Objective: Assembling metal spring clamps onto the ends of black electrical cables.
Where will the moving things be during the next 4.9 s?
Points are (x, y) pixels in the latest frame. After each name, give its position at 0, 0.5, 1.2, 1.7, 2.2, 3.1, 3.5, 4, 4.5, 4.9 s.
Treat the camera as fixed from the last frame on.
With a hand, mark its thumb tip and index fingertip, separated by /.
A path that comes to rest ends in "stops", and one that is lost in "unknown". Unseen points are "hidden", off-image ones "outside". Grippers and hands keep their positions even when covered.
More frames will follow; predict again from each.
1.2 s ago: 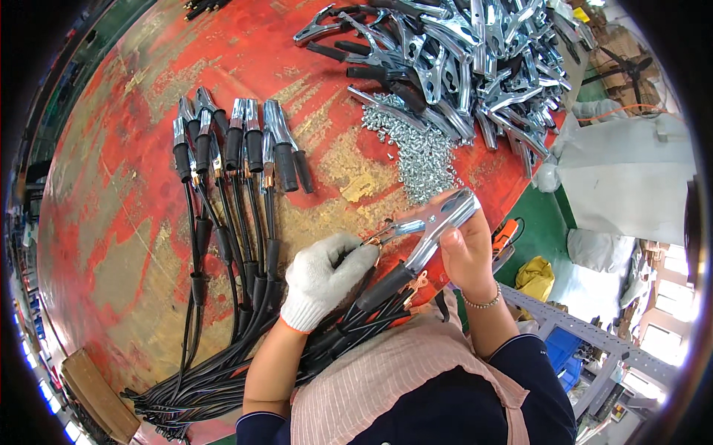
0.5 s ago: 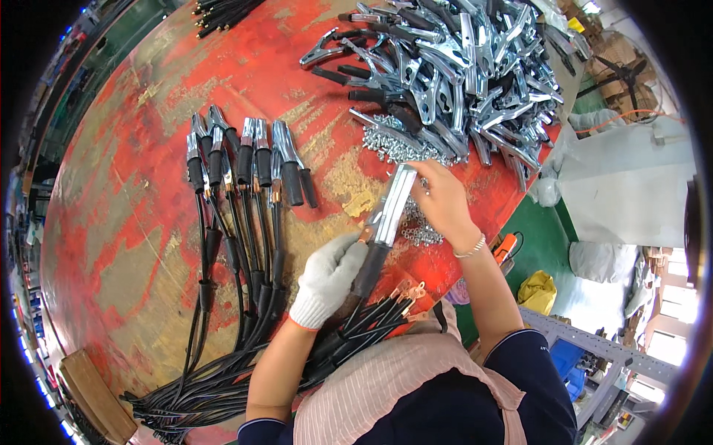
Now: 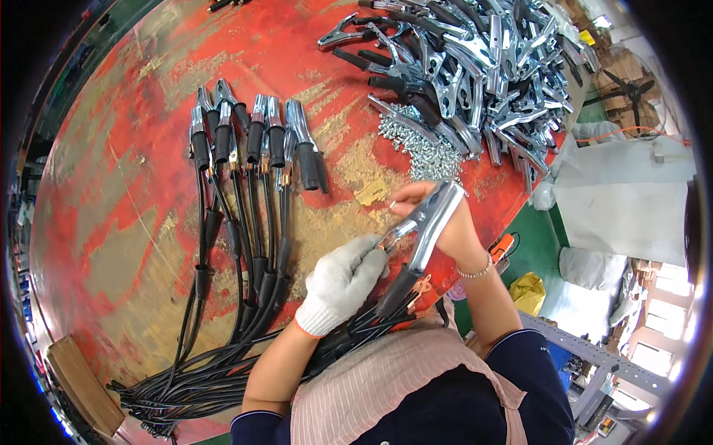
metal spring clamp with black grip: (427, 236) (435, 248) (342, 200) (387, 215) (409, 216) (410, 218) (407, 217) (405, 217) (400, 215) (396, 212)
black cable with copper lug: (377, 249) (387, 252) (374, 245) (366, 240) (374, 238) (376, 238) (375, 238) stops
small silver screw: (390, 205) (394, 245) hidden hidden hidden hidden hidden hidden hidden hidden
small silver nut: hidden hidden (414, 229) (409, 223) (375, 232) stops
left hand: (378, 255)/(382, 248) (385, 263)/(386, 252) (351, 230)/(353, 212) (365, 245)/(373, 233) (373, 251)/(374, 226) (374, 251)/(377, 230) (374, 251)/(375, 227) (373, 250)/(372, 224) (371, 248)/(372, 227) (366, 248)/(367, 223)
right hand: (398, 209)/(397, 200) (406, 241)/(400, 233) (420, 233)/(425, 225) (417, 229)/(422, 224) (383, 241)/(386, 229) (383, 239)/(388, 229) (379, 241)/(384, 229) (379, 242)/(383, 228) (380, 247)/(379, 231) (389, 248)/(382, 233)

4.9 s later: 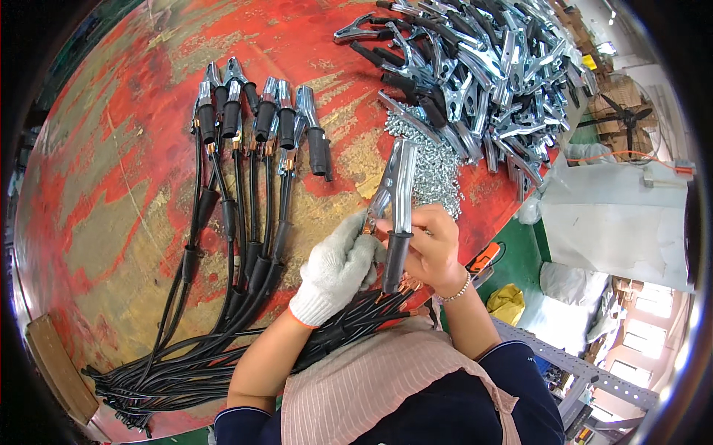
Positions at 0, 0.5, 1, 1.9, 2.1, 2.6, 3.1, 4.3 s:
metal spring clamp with black grip: (399, 206) (404, 209) (339, 172) (301, 118) stops
metal spring clamp with black grip: hidden hidden hidden (459, 93) (471, 119) (477, 214) (440, 255) (386, 213)
black cable with copper lug: (367, 231) (368, 233) (307, 200) (287, 192) stops
black cable with copper lug: hidden hidden (376, 272) (376, 268) (370, 261) (346, 217) (374, 254) (357, 222)
left hand: (366, 240)/(367, 215) (367, 241)/(369, 214) (319, 215)/(308, 182) (376, 295)/(367, 279) (354, 271)/(350, 258) (350, 225)/(347, 227) (373, 263)/(363, 265) (354, 231)/(354, 231)
right hand: (388, 242)/(385, 225) (384, 244)/(382, 225) (420, 164)/(422, 150) (473, 112)/(471, 89) (499, 133)/(486, 111) (492, 200)/(474, 188) (459, 246)/(439, 221) (415, 155)/(418, 150)

